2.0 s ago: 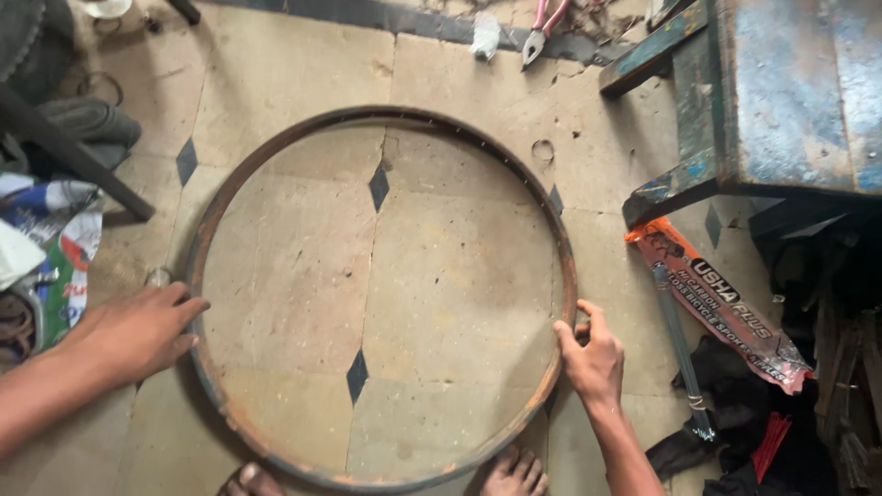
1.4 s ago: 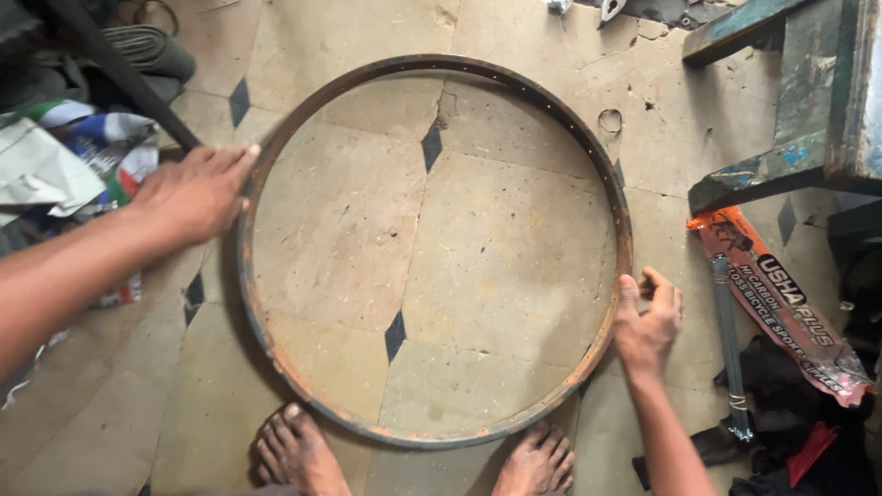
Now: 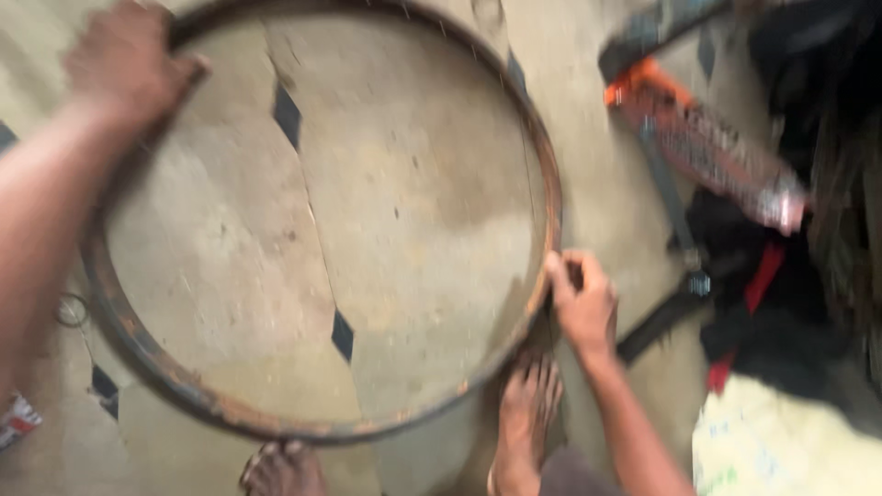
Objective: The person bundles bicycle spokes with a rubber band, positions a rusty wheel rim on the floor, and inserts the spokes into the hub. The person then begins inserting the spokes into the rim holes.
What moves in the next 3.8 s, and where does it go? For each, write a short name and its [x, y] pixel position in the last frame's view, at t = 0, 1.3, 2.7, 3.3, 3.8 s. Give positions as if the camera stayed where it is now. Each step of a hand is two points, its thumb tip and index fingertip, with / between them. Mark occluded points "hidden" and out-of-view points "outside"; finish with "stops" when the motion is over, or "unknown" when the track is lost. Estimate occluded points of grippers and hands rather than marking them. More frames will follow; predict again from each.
rusty bicycle wheel rim: [324, 214] [529, 119] [540, 149] [430, 190] [385, 245]
left hand: [223, 131]/[183, 105] [293, 56]/[262, 19] outside [234, 24]/[198, 18] [123, 115]/[70, 111]
right hand: [552, 261]/[561, 263] [770, 241]/[765, 260] [752, 227]/[750, 266] [664, 244]/[659, 253] [648, 259]/[656, 262]

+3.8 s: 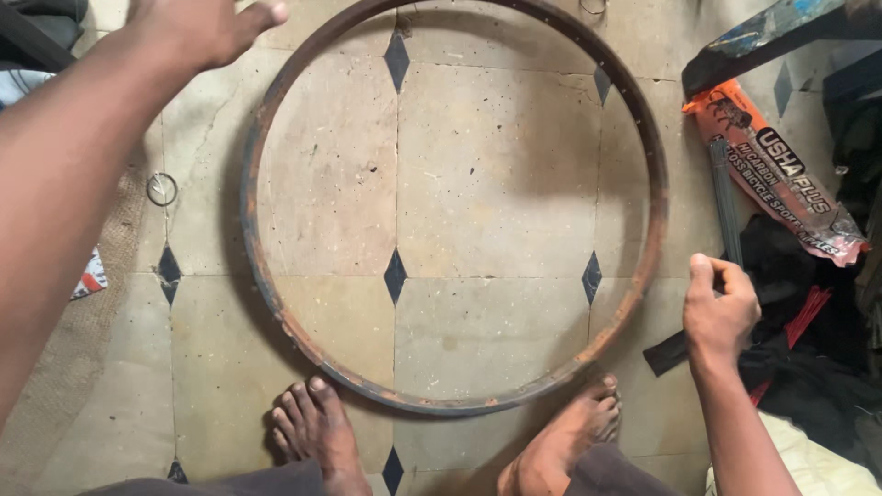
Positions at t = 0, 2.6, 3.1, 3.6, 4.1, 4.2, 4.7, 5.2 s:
rusty bicycle wheel rim: [455, 201] [446, 185] [565, 136] [661, 97] [694, 90] [690, 111] [646, 152] [645, 147]
right hand: [699, 260]/[703, 268] [552, 374]/[542, 390] [720, 376]/[712, 387] [797, 336]/[798, 340] [821, 275]/[799, 306] [821, 278]/[801, 311] [786, 304]/[768, 332] [799, 290]/[795, 312]

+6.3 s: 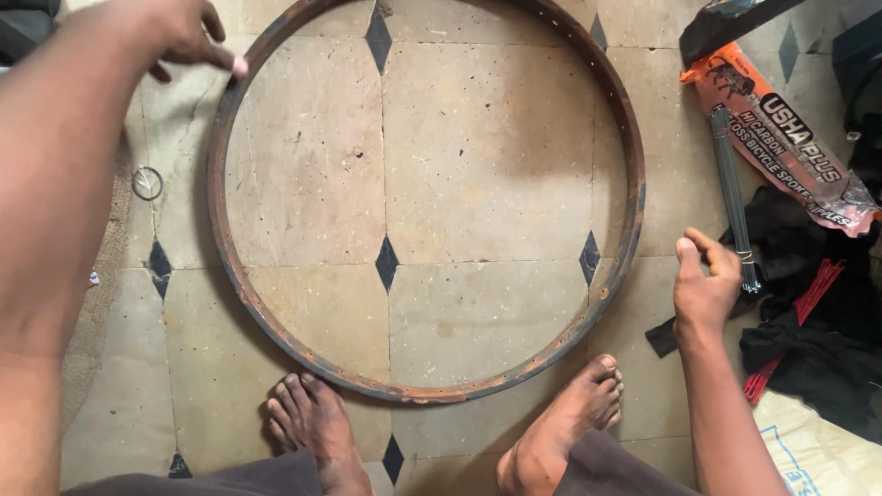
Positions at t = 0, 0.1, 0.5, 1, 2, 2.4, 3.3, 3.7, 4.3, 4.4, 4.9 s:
rusty bicycle wheel rim: [426, 186] [426, 186] [426, 186] [426, 186] [426, 186] [430, 180] [682, 83] [692, 59] [658, 92] [653, 97] [677, 83]
left hand: [248, 78]/[212, 32] [245, 105]/[209, 44] [230, 134]/[206, 50] [224, 152]/[211, 65] [228, 157]/[216, 65] [217, 174]/[218, 74] outside outside outside outside outside
right hand: [683, 242]/[689, 233] [685, 250]/[688, 241] [675, 258]/[676, 252] [672, 246]/[673, 242] [672, 221]/[670, 218] [666, 178]/[675, 174] outside outside outside outside outside

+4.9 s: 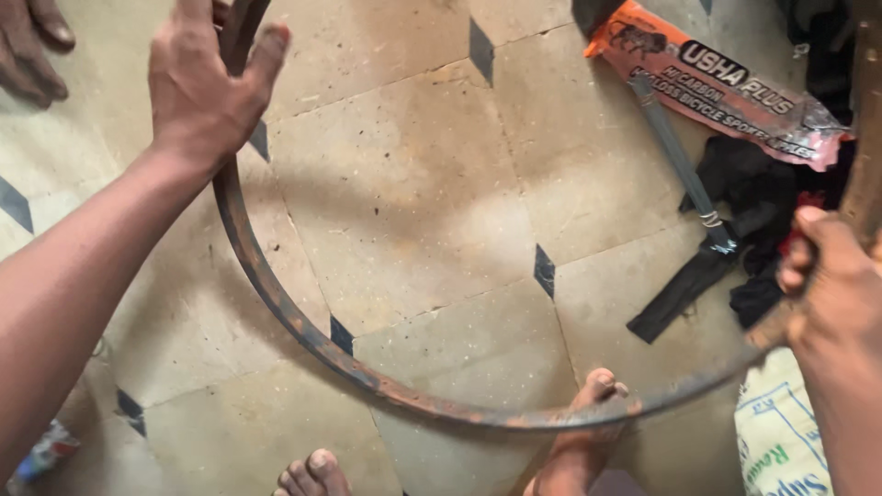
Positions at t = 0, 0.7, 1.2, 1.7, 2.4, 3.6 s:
rusty bicycle wheel rim: [544, 138] [365, 240] [365, 240] [371, 238] [378, 234] [394, 313]
left hand: [276, 32]/[238, 22] [111, 309]/[69, 250] [154, 325]/[118, 237] unknown
right hand: [808, 209]/[810, 220] [611, 303]/[622, 285] [608, 328]/[612, 320] [448, 472]/[466, 467] [485, 416]/[502, 433] [579, 365]/[601, 350]

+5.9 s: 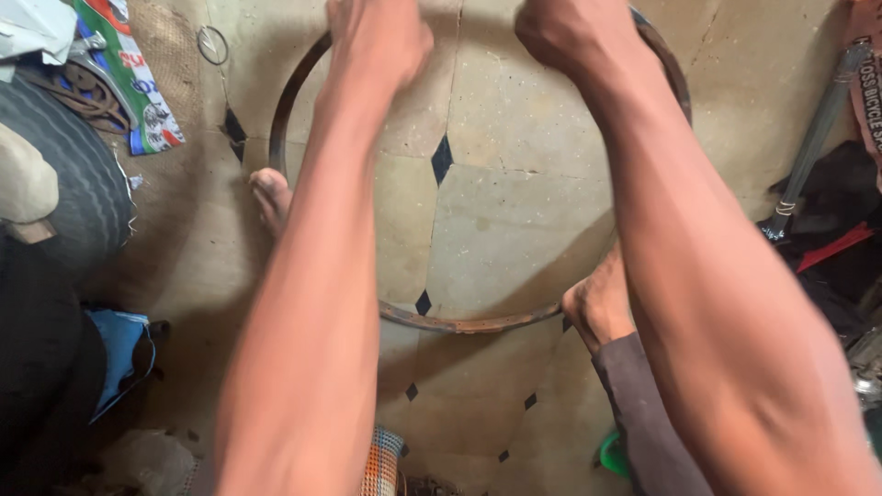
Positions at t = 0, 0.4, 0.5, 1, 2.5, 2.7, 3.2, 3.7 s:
rusty bicycle wheel rim: [480, 149] [474, 169] [477, 140] [475, 215] [477, 138] [553, 15] [604, 336] [503, 133]
left hand: [402, 32]/[397, 4] [407, 32]/[404, 8] [397, 44]/[391, 21] [290, 256]/[267, 225] [251, 211]/[206, 209] [104, 208]/[162, 189] [63, 241]/[179, 277] [340, 229]/[316, 224]
right hand: [543, 16]/[533, 8] [547, 28]/[544, 7] [551, 55]/[549, 22] [597, 330]/[604, 305] [724, 141]/[730, 130] outside outside [669, 251]/[685, 243]

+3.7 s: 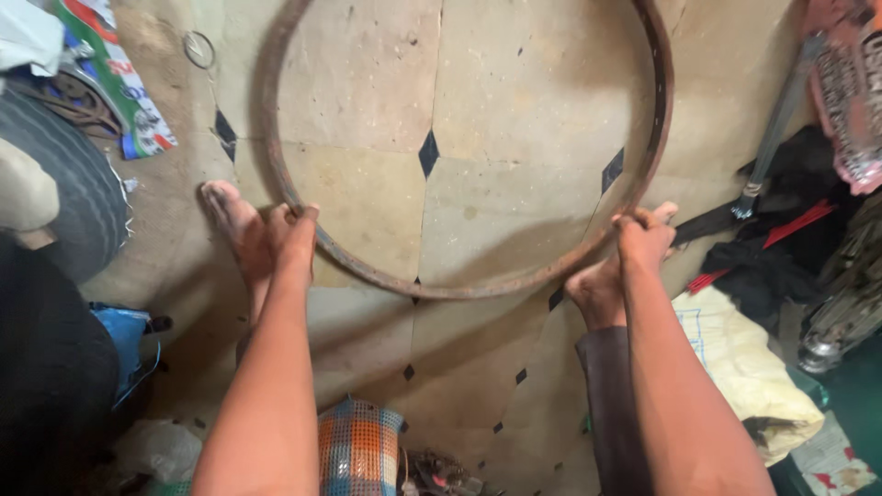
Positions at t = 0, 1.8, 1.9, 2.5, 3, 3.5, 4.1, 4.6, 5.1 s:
rusty bicycle wheel rim: [466, 103] [445, 119] [439, 114] [435, 100] [453, 97] [471, 84] [473, 119] [443, 96] [452, 83]
left hand: [312, 198]/[289, 196] [431, 325]/[417, 311] [432, 323]/[416, 305] [448, 296]/[439, 285] [441, 293]/[434, 291] [317, 215]/[307, 216] [275, 177]/[278, 163] [351, 22]/outside outside
right hand: [625, 213]/[640, 206] [517, 5]/[517, 1] [523, 24]/[523, 18] [555, 228]/[564, 218] [588, 202]/[604, 191] [674, 76]/[698, 64] [668, 141]/[672, 135] [555, 6]/outside outside

